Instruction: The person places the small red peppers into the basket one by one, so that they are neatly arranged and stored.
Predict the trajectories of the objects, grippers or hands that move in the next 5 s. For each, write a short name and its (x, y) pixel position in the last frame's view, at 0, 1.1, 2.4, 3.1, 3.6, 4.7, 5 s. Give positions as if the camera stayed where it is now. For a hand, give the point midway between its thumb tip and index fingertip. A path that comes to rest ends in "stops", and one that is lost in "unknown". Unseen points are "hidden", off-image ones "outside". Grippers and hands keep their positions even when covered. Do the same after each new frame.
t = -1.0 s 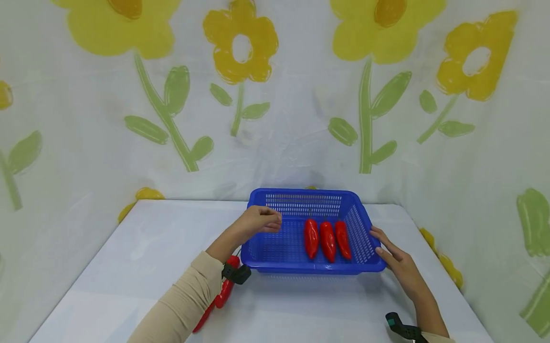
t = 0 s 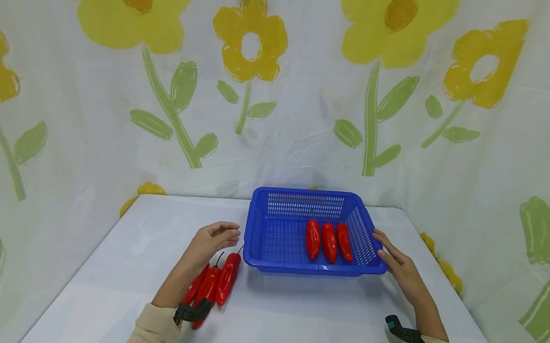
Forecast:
small red pepper: (196, 285) (196, 285) (189, 286) (189, 275) (204, 259) (266, 219) (276, 217)
left hand: (235, 230) (188, 253) (190, 272) (187, 261) (199, 245) (263, 208) (273, 206)

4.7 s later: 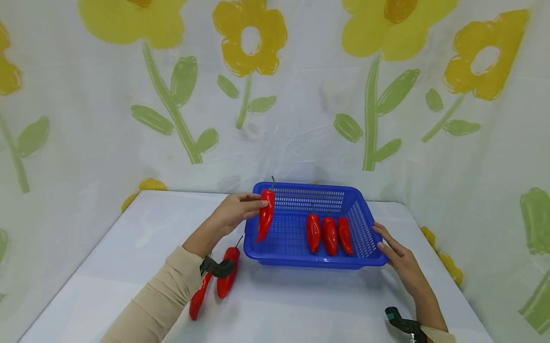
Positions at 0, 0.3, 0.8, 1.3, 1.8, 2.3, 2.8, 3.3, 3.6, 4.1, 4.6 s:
small red pepper: (266, 213) (276, 212) (286, 214) (294, 222) (295, 227) (300, 234) (306, 235) stops
left hand: (263, 202) (273, 201) (284, 204) (291, 213) (291, 216) (296, 221) (301, 223) (304, 222) (302, 217) (305, 213) (287, 213)

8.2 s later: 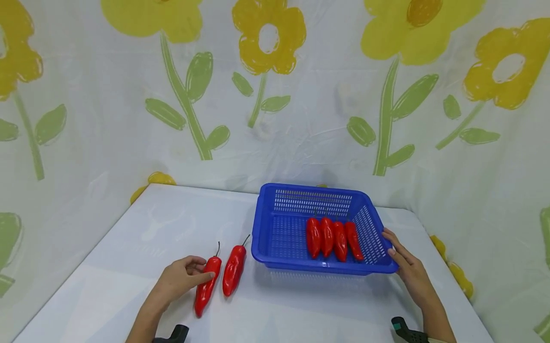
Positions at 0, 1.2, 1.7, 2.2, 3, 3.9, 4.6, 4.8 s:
small red pepper: (207, 285) (210, 270) (214, 263) (221, 255) (234, 240) (252, 225) (268, 213) (273, 211)
left hand: (206, 273) (208, 258) (211, 251) (217, 243) (228, 228) (247, 212) (264, 202) (268, 200)

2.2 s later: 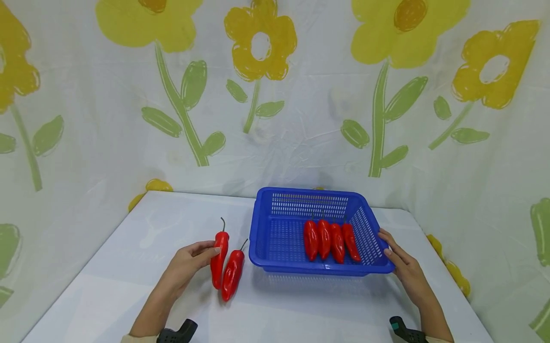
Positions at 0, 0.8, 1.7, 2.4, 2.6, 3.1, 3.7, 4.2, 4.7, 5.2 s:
small red pepper: (218, 259) (229, 244) (247, 228) (263, 216) (267, 214) (278, 214) (289, 222) (296, 228) (297, 230) (297, 234)
left hand: (215, 248) (226, 233) (244, 216) (260, 205) (264, 204) (275, 204) (286, 212) (294, 219) stops

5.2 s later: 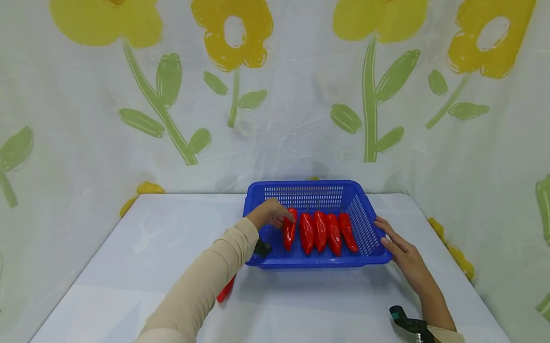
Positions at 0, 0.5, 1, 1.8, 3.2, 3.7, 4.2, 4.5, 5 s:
small red pepper: (226, 289) (226, 289) (226, 289) (226, 289) (226, 289) (226, 289) (226, 289) (219, 277) (218, 277)
left hand: (286, 217) (288, 222) (291, 216) (277, 206) (232, 222) (225, 239) (222, 250) (222, 257) (223, 267)

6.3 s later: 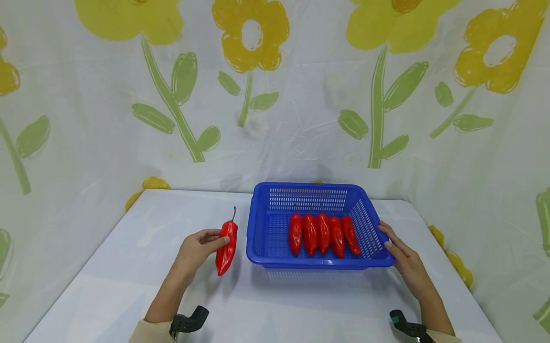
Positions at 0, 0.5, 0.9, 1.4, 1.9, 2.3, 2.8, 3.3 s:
small red pepper: (226, 247) (233, 234) (241, 226) (254, 219) (266, 213) (270, 213) (276, 216) (279, 223)
left hand: (222, 237) (228, 223) (237, 215) (251, 208) (261, 204) (266, 205) (272, 208) (277, 218)

